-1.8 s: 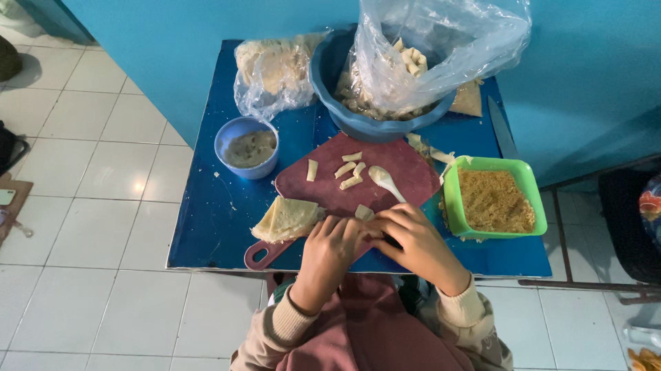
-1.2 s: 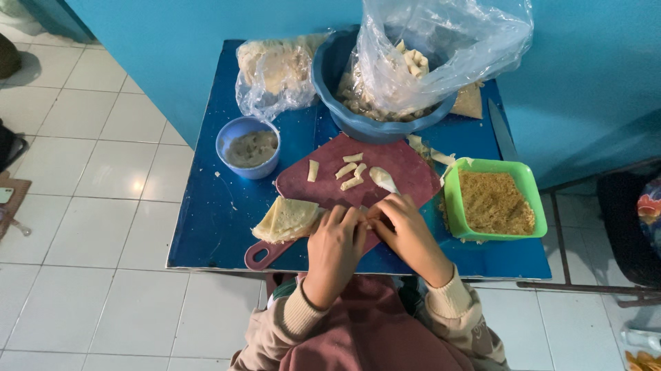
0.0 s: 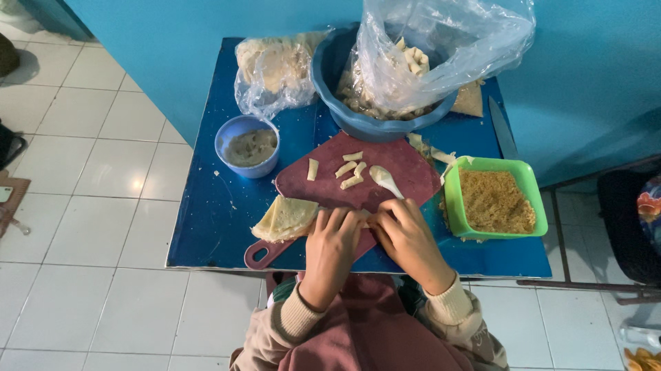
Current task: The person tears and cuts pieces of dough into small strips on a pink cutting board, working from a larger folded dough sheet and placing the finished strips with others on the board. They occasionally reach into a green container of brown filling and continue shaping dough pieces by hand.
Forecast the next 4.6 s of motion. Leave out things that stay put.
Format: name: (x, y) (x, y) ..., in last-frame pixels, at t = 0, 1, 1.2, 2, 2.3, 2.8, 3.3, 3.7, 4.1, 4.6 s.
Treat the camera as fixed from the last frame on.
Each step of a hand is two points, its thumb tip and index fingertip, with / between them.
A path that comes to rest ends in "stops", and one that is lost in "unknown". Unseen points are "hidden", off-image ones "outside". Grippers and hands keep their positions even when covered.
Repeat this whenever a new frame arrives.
small dough wrapper roll: (366, 220) (360, 213) (360, 210) (358, 197) (329, 186) stops
thin triangular dough wrapper: hidden hidden hidden hidden hidden (298, 205) (243, 202) (319, 209) (373, 214) (372, 219)
white plastic spoon: (384, 179) (384, 179) (384, 179) (384, 179) (384, 179) (384, 179) (384, 179) (384, 180) (379, 186) (377, 203)
folded stack of dough sheets: (285, 218) (285, 218) (285, 218) (300, 211) (299, 214) (297, 217) (286, 217) stops
left hand: (361, 226)/(362, 215) (347, 233)/(354, 204) (346, 233)/(352, 203) (305, 228)/(300, 211) (297, 225)/(294, 215) (301, 216)/(297, 211) (223, 205)/(226, 203) (361, 210)/(362, 204) (367, 238)/(372, 225) (369, 242)/(375, 225)
right hand: (374, 228)/(372, 219) (378, 222)/(368, 206) (377, 226)/(365, 201) (372, 200)/(365, 187) (345, 229)/(327, 213) (328, 229)/(314, 206) (323, 235)/(307, 213) (396, 193)/(396, 172) (394, 201)/(389, 185) (397, 219)/(376, 206)

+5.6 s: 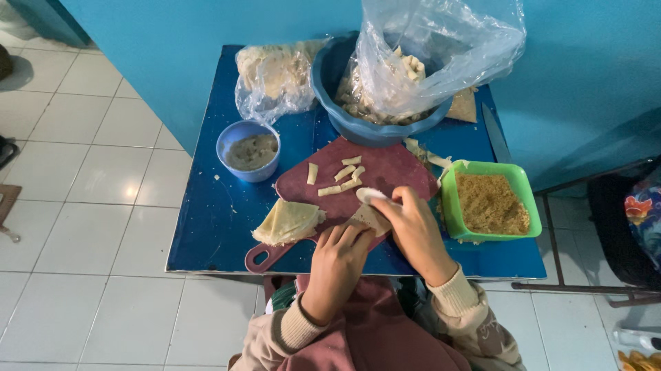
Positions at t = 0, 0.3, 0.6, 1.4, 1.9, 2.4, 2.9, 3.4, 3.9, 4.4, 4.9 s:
white plastic spoon: (373, 197) (392, 180) (384, 180) stops
left hand: (367, 246)/(373, 231) (365, 246)/(372, 230) (364, 243)/(370, 227) (347, 228)/(341, 219) (346, 226)/(340, 224) (346, 225)/(339, 225) (353, 224)/(345, 225) (365, 234)/(350, 216) (362, 228)/(350, 217) (359, 233)/(357, 222) (362, 233)/(363, 221)
right hand: (395, 218)/(376, 199) (410, 202)/(399, 189) (398, 216)/(393, 206) (466, 208)/(460, 195) (475, 203)/(476, 198) (449, 194)/(453, 191) (365, 227)/(368, 220) (369, 230)/(366, 221) (375, 223)/(378, 215) (383, 227)/(388, 219) (381, 218)/(380, 213)

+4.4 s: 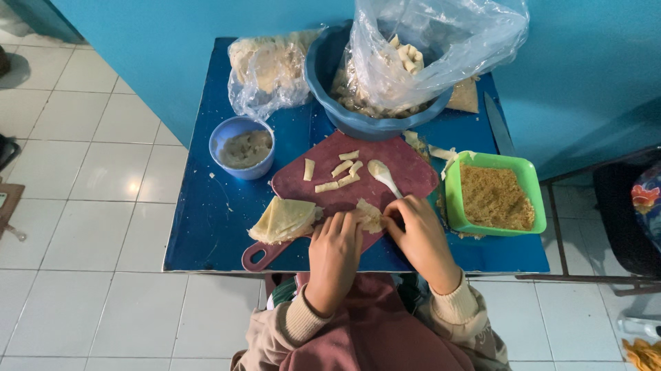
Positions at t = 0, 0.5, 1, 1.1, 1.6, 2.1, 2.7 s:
right hand: (383, 221)/(389, 213) (381, 213)/(380, 207) (374, 220)/(372, 210) (373, 222)/(371, 213) (376, 226)/(369, 213) (369, 228)/(367, 215) (373, 221)/(372, 216)

